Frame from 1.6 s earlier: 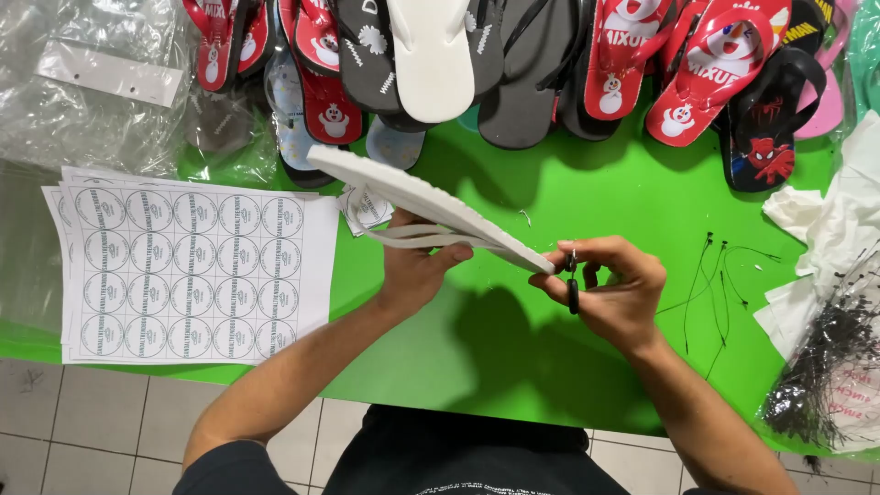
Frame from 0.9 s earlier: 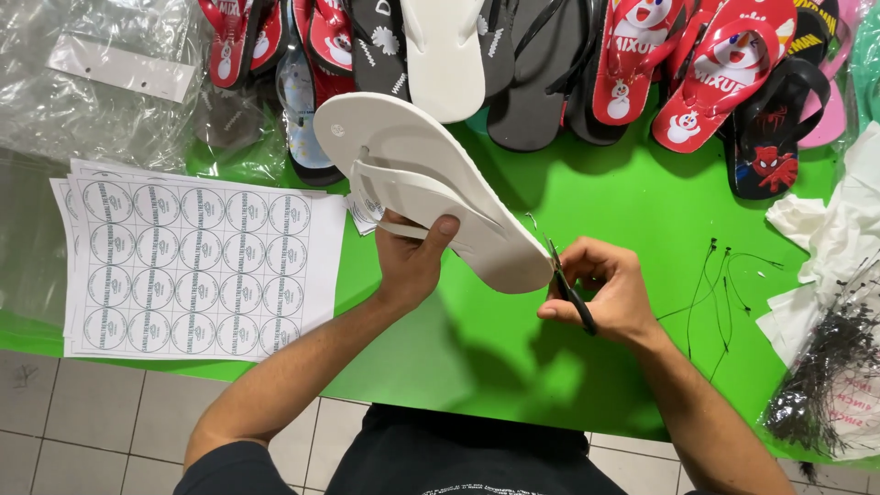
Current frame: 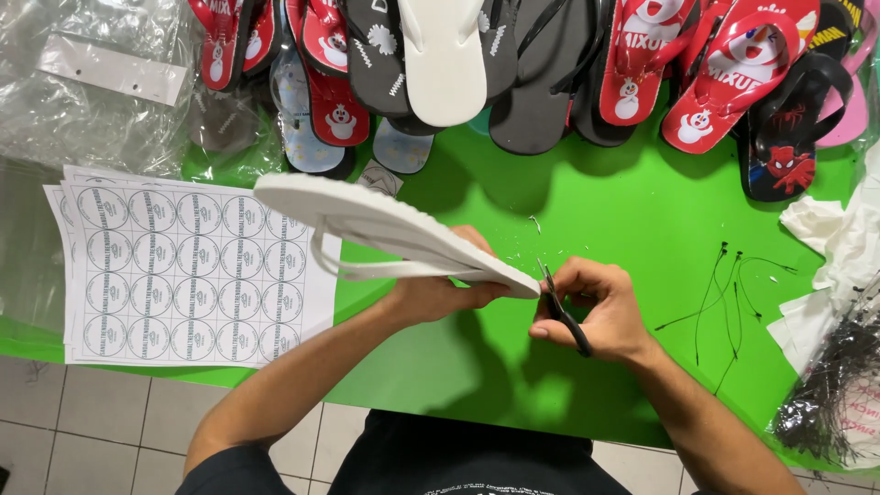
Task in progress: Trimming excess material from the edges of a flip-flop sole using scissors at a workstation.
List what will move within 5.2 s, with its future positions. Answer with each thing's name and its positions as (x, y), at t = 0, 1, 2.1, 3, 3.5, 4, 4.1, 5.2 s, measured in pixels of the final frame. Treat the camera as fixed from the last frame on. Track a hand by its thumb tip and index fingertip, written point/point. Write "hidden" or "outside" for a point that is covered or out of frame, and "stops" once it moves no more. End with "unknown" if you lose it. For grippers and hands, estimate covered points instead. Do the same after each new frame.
white flip-flop: (396, 234) (391, 220) (398, 215) (401, 213) (399, 214) (400, 211) stops
black-handled scissors: (558, 305) (544, 318) (541, 315) (540, 317) (544, 313) (540, 312) stops
left hand: (499, 295)/(496, 272) (507, 298)/(457, 282) (500, 313)/(457, 292) (500, 305)/(463, 285) (495, 307)/(458, 284) (497, 302)/(466, 281) stops

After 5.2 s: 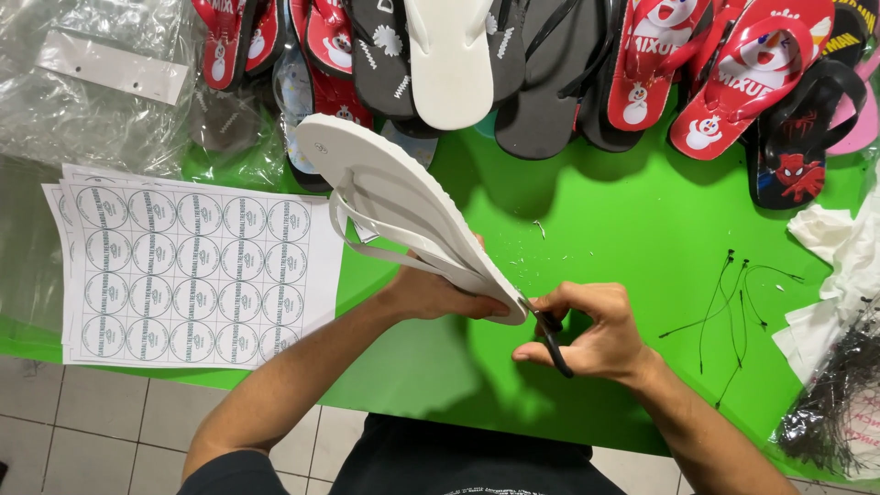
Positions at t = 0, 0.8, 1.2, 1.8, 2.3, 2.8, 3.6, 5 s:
white flip-flop: (410, 217) (414, 221) (411, 221) (413, 225) (422, 220) (422, 220) (425, 222) (433, 225)
left hand: (503, 309)/(474, 291) (509, 311)/(478, 296) (509, 313)/(474, 299) (505, 314)/(471, 299) (505, 315)/(486, 301) (500, 316)/(489, 297) (500, 318)/(491, 293) (500, 327)/(495, 295)
right hand: (515, 348)/(533, 315) (513, 345)/(532, 315) (516, 342)/(535, 310) (524, 332)/(540, 305) (516, 340)/(536, 313) (514, 345)/(534, 309) (519, 336)/(539, 315) (519, 347)/(536, 307)

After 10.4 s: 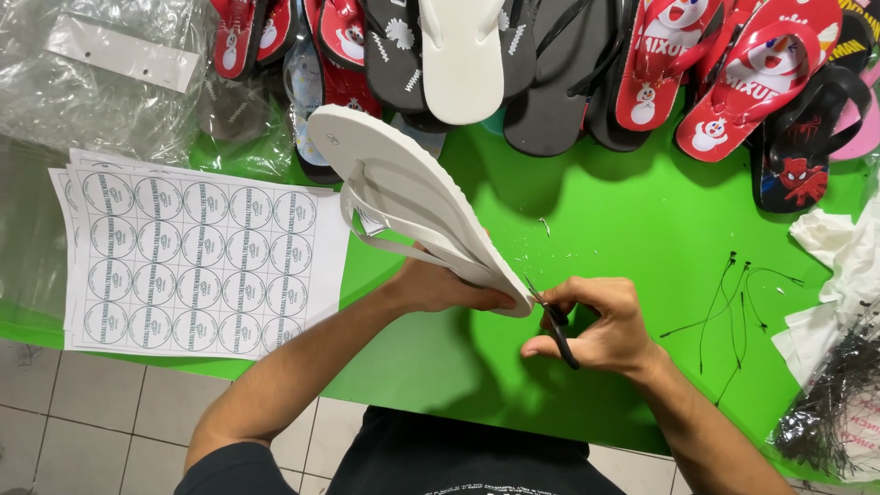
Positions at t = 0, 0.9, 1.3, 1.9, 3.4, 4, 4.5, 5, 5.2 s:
white flip-flop: (418, 209) (415, 211) (419, 211) (412, 204) (411, 138) (403, 141) (410, 148) stops
black-handled scissors: (553, 319) (557, 316) (550, 322) (543, 317) (554, 249) (545, 246) (543, 258) stops
left hand: (509, 301)/(485, 286) (510, 300)/(477, 282) (508, 302)/(480, 287) (495, 294)/(478, 280) (511, 211)/(473, 203) (508, 219)/(469, 210) (505, 233)/(481, 214) stops
right hand: (523, 343)/(539, 304) (524, 336)/(544, 301) (518, 339)/(541, 311) (514, 334)/(534, 303) (527, 272)/(535, 241) (517, 263)/(537, 238) (516, 271)/(532, 246) stops

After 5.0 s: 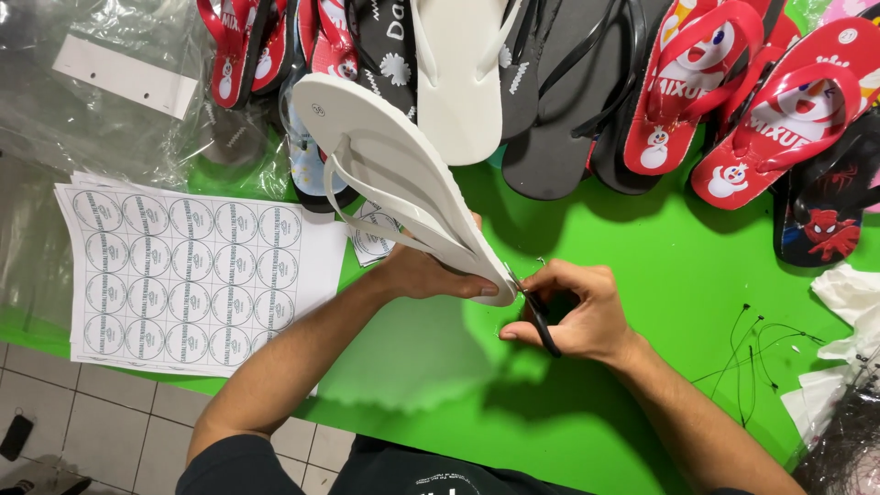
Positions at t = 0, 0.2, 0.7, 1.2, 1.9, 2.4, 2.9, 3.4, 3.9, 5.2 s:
white flip-flop: (401, 190) (405, 190) (418, 189) (494, 263) (525, 274) (534, 289) (525, 300) (551, 298) (548, 320) (567, 338)
black-handled scissors: (533, 311) (532, 311) (541, 306) (633, 245) (644, 241) (647, 235) (626, 245) (651, 244) (673, 243) (660, 231)
left hand: (493, 287)/(468, 267) (495, 286)/(469, 266) (486, 298)/(470, 268) (457, 343)/(464, 327) (492, 353)/(482, 354) (480, 412)/(437, 401) (465, 323)/(475, 305) (495, 337)/(515, 320) (516, 352)/(511, 350) (442, 55)/(396, 42)
right hand: (503, 328)/(522, 294) (501, 325)/(521, 295) (505, 327)/(520, 284) (621, 250)/(608, 227) (619, 231)/(642, 220) (610, 225)/(641, 214) (587, 240)/(625, 224) (608, 229)/(655, 216) (629, 224)/(674, 219) (626, 221)/(657, 214)

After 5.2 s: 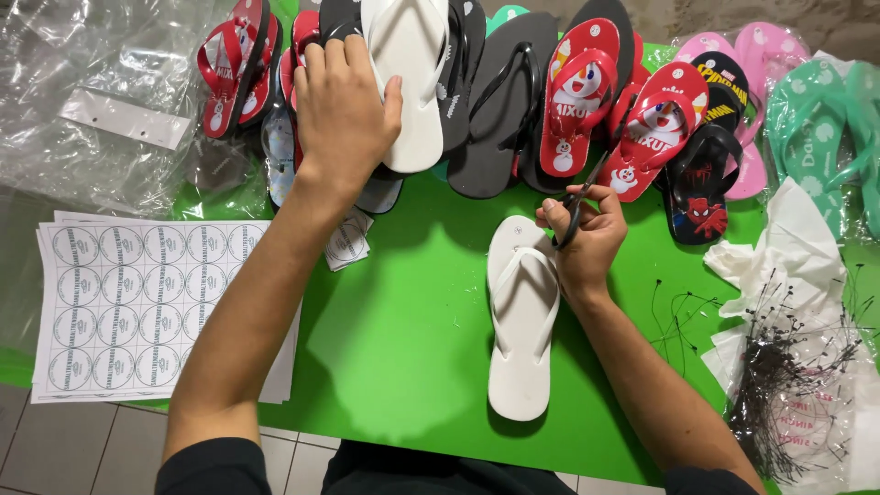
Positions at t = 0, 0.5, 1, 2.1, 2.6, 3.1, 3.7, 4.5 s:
white flip-flop: (407, 71) (405, 63) (397, 155) (357, 204) (362, 219) (353, 213) (361, 221) (360, 219)
black-handled scissors: (575, 206) (563, 209) (555, 203) (461, 294) (461, 301) (465, 295) (462, 302) (459, 301)
left hand: (397, 81)/(362, 70) (362, 45)/(349, 16) (400, 176)/(391, 173) (406, 262)/(391, 241) (417, 274)/(401, 250) (413, 266)/(395, 250) (420, 278)/(401, 263) (423, 277)/(405, 260)
right hand: (548, 200)/(571, 194) (536, 206)/(558, 197) (523, 207)/(551, 190) (448, 308)/(452, 279) (441, 310)/(453, 292) (449, 304)/(459, 287) (447, 309)/(456, 294) (444, 309)/(453, 291)

